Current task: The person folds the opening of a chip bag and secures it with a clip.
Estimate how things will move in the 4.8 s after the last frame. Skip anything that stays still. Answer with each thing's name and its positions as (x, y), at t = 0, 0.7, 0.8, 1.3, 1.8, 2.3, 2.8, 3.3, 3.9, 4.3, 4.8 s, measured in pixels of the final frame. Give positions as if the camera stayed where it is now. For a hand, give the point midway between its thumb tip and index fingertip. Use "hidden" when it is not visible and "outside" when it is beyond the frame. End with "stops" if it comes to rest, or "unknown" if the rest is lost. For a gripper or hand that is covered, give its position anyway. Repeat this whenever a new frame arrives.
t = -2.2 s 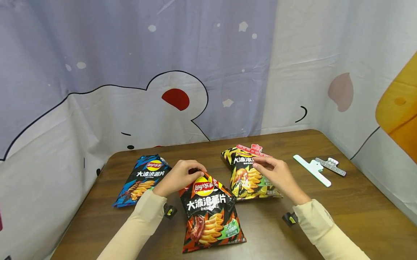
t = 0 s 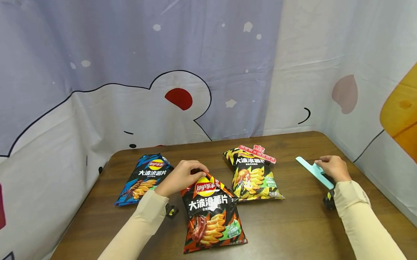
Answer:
mint green bag clip: (315, 172) (315, 172) (315, 172) (316, 173) (315, 173) (313, 173) (310, 170) (300, 164) (284, 159) (273, 161) (262, 164)
right hand: (316, 160) (315, 162) (315, 163) (315, 162) (314, 164) (314, 163) (311, 161) (301, 154) (283, 149) (272, 151) (262, 154)

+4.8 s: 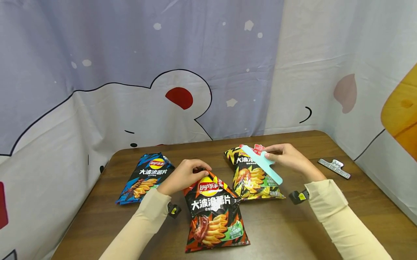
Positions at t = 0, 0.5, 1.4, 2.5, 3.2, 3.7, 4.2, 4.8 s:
mint green bag clip: (263, 163) (251, 167) (238, 175) (233, 179) (232, 182) (231, 183) (230, 184) (228, 186)
right hand: (262, 153) (251, 157) (237, 164) (233, 167) (232, 170) (231, 171) (230, 173) (228, 174)

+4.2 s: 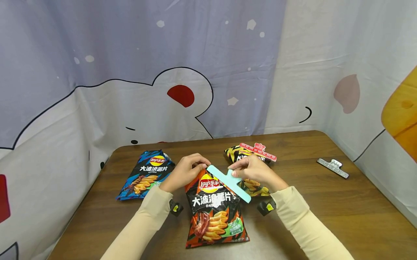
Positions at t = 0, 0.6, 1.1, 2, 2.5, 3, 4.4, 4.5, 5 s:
red and black Lay's chip bag: (215, 209) (215, 209) (215, 210) (214, 210) (215, 209) (214, 209) (208, 192) stops
mint green bag clip: (230, 182) (228, 183) (228, 184) (227, 185) (227, 185) (226, 184) (223, 173) stops
left hand: (209, 164) (209, 164) (209, 164) (209, 165) (207, 165) (202, 167) (188, 163) stops
right hand: (230, 171) (228, 172) (228, 172) (226, 173) (227, 172) (226, 172) (223, 162) stops

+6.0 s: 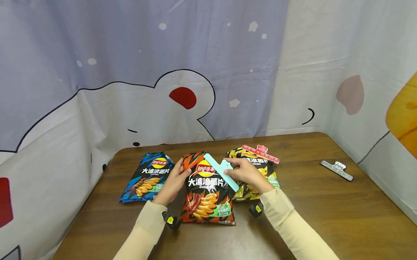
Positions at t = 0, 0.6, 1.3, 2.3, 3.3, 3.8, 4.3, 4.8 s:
red and black Lay's chip bag: (208, 189) (208, 182) (207, 178) stops
mint green bag clip: (222, 171) (220, 164) (218, 161) (219, 160) (214, 160) (211, 159) stops
left hand: (187, 162) (187, 157) (187, 157) (189, 160) (182, 159) (167, 154) (150, 154) (138, 159)
right hand: (223, 164) (222, 157) (222, 154) (224, 155) (220, 155) (217, 154) (216, 152) (207, 146)

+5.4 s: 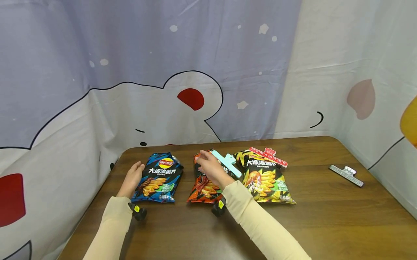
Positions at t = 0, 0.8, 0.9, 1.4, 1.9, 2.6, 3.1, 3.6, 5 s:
blue and black Lay's chip bag: (159, 177) (159, 177) (159, 177) (158, 177) (159, 177) (158, 179) (158, 180) (158, 180) (169, 187)
right hand: (198, 154) (182, 172) (182, 174) (179, 179) (178, 179) (178, 179) (177, 177) (179, 177) (192, 175)

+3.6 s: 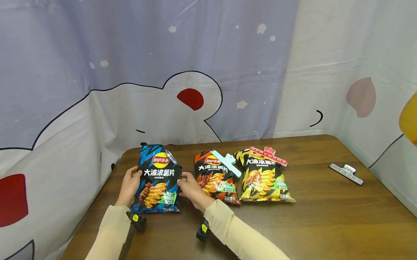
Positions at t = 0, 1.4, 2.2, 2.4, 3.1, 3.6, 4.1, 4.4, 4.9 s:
blue and black Lay's chip bag: (158, 180) (168, 187) (178, 194) (177, 194) (184, 195) (189, 198) (193, 203) (197, 206) (205, 210)
left hand: (139, 168) (147, 175) (157, 179) (155, 175) (165, 160) (182, 159) (193, 159) (196, 162) (202, 166)
right hand: (179, 177) (192, 175) (199, 174) (200, 175) (205, 175) (211, 177) (215, 179) (218, 180) (224, 180)

